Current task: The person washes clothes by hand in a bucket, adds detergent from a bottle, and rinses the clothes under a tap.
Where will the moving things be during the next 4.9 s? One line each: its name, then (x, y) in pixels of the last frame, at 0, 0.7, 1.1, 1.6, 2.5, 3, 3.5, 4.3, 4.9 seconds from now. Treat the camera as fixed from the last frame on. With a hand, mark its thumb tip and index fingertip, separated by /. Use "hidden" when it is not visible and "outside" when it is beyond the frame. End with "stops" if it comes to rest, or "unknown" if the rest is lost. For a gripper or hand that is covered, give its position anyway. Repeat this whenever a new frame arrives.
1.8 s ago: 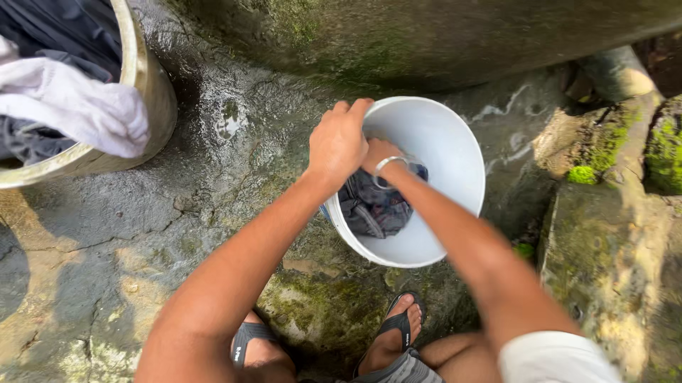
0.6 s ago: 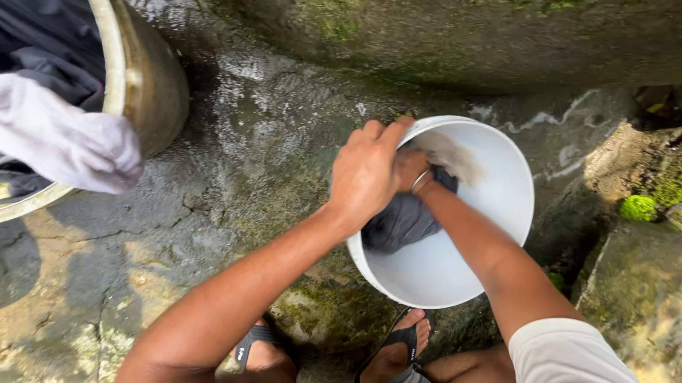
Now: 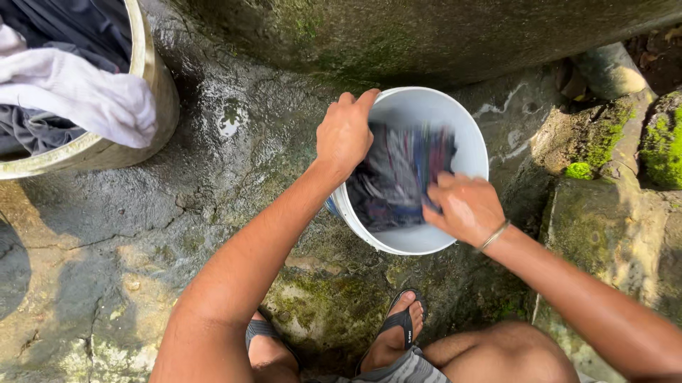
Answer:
white plastic bucket: (410, 171) (397, 162) (402, 171) (406, 171) (400, 161) (404, 174) (397, 161) (409, 170) (402, 165)
dark wet clothes: (399, 177) (385, 185) (377, 188) (379, 185) (375, 188) (387, 185) (384, 178) (379, 180) (376, 184)
right hand: (420, 204)/(437, 196) (344, 179)/(334, 152) (362, 157)/(371, 146) (401, 191)/(401, 180) (338, 161)/(348, 151) (415, 221)/(422, 202) (340, 145)/(336, 131) (379, 206)/(397, 188) (335, 143)/(339, 131)

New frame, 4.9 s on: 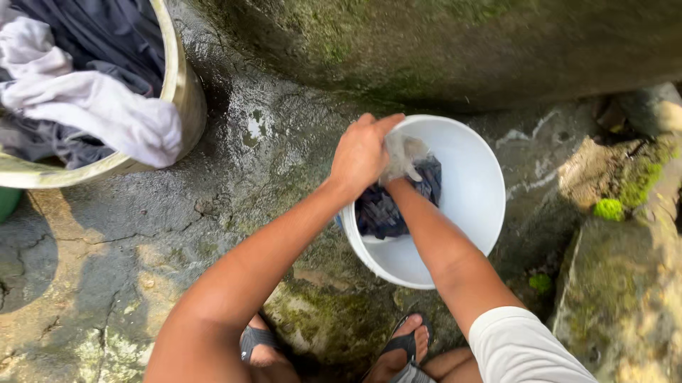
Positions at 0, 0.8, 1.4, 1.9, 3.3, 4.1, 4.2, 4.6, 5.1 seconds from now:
white plastic bucket: (423, 201) (424, 211) (424, 199) (428, 208) (416, 207) (413, 210) (408, 212) (407, 203) (417, 204)
dark wet clothes: (394, 200) (392, 214) (389, 205) (430, 228) (393, 224) (398, 216) (393, 210) (388, 203) (396, 228)
left hand: (380, 142)/(400, 114) (383, 145)/(405, 120) (381, 142)/(404, 115) (388, 145)/(413, 114) (378, 150)/(401, 121) (371, 155)/(395, 125) (370, 158)/(392, 128) (367, 159)/(386, 123) (371, 142)/(391, 112)
right hand: (357, 153)/(362, 141) (385, 191)/(413, 156) (381, 168)/(378, 160) (489, 192)/(498, 183) (393, 163)/(397, 171) (347, 241)/(352, 227) (353, 254)/(361, 245) (357, 159)/(356, 147) (409, 250)/(412, 201)

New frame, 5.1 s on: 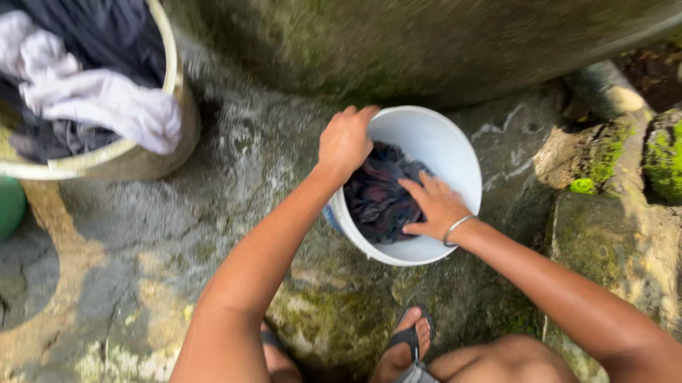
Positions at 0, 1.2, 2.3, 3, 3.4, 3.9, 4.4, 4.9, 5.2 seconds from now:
dark wet clothes: (384, 194) (548, 260) stops

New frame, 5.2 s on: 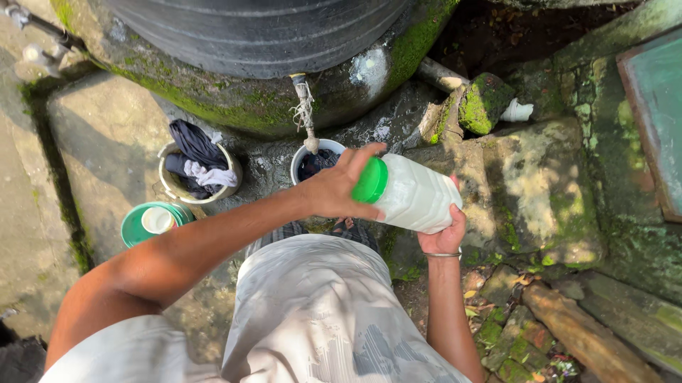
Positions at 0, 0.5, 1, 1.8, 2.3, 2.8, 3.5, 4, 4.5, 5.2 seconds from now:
white detergent bottle: (416, 195) (401, 226) (418, 270) (507, 265) (509, 291) (495, 283) (435, 226) (430, 217) (415, 219) (402, 233)
green bottle lid: (369, 180) (354, 182) (371, 207) (436, 228) (363, 193) (325, 174) (456, 216) (432, 216) (376, 183) (363, 209)
left hand: (376, 214)/(382, 158) (344, 218)/(375, 174) (377, 192)/(397, 189) (427, 206)/(449, 203) (362, 180)/(365, 172) (332, 164)/(324, 155) (457, 221)/(467, 188) (438, 224)/(449, 183) (392, 188)/(381, 155) (379, 216)/(374, 180)
right hand: (455, 205)/(452, 175) (435, 251)/(438, 218) (437, 312)/(481, 298) (541, 305)/(564, 272) (532, 314)/(507, 275) (516, 312)/(498, 274) (470, 243)/(442, 213) (467, 230)/(440, 196) (453, 243)/(464, 205) (465, 227)/(409, 207)

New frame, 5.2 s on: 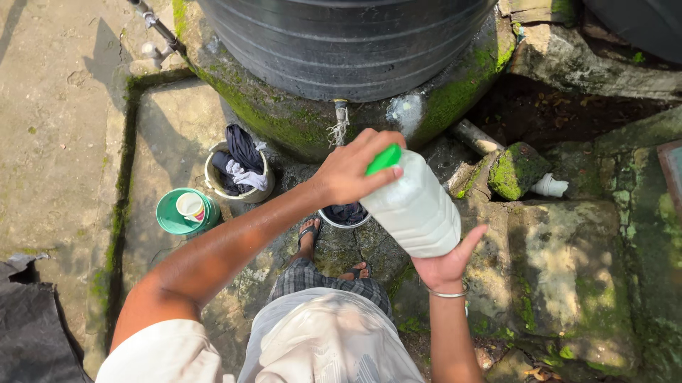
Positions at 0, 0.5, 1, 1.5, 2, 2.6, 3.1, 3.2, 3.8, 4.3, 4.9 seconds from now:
white detergent bottle: (413, 205) (371, 186) (311, 160) (306, 164) (289, 156) (227, 39) (237, 12) (236, 7) hidden hidden hidden
green bottle lid: (384, 161) (332, 136) (282, 117) (271, 123) (247, 121) (232, 42) outside outside hidden hidden hidden
metal tap handle: (358, 138) (358, 138) (358, 138) (358, 138) (358, 138) (358, 138) (358, 138) (358, 138) (380, 152) (405, 145) (405, 145)
left hand: (396, 174)/(399, 146) (350, 145)/(353, 126) (292, 139)/(302, 112) (275, 145)/(288, 114) (250, 143)/(264, 113) (242, 58)/(237, 28) (232, 17)/outside (238, 22)/outside (376, 172)/(382, 164) (361, 159)/(361, 159) (384, 165)/(387, 171)
right hand: (475, 223)/(426, 198) (425, 220)/(398, 184) (360, 185)/(350, 159) (360, 169)/(329, 160) (340, 155)/(311, 151) (362, 251)/(365, 253) (384, 289)/(389, 286) (385, 286)/(391, 283) (405, 275)/(405, 269) (424, 248)/(422, 245) (399, 157)/(395, 156)

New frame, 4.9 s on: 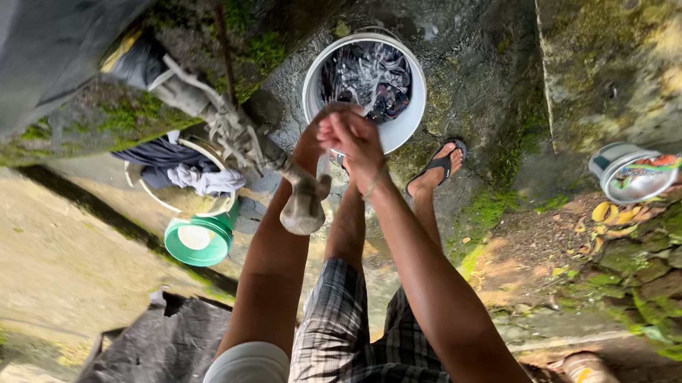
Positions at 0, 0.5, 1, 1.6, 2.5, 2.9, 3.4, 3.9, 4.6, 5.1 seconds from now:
metal tap handle: (303, 215) (303, 215) (303, 215) (303, 215) (303, 215) (303, 215) (303, 215) (303, 215) (300, 229) (302, 198)
left hand: (338, 99)/(351, 99) (329, 95)/(348, 93) (341, 108)/(350, 102) (351, 114)/(354, 109) (340, 87)/(352, 82) (313, 130)/(323, 117) (336, 102)/(347, 88) (300, 180)/(297, 169) (349, 217)/(334, 225) (332, 221)/(321, 218)
right hand: (336, 117)/(330, 118) (334, 112)/(330, 105) (343, 85)/(331, 101) (351, 106)/(335, 103) (362, 140)/(355, 139) (336, 109)/(328, 124) (356, 129)/(359, 117) (330, 102)/(323, 123) (348, 166)/(320, 124) (351, 210)/(340, 222)

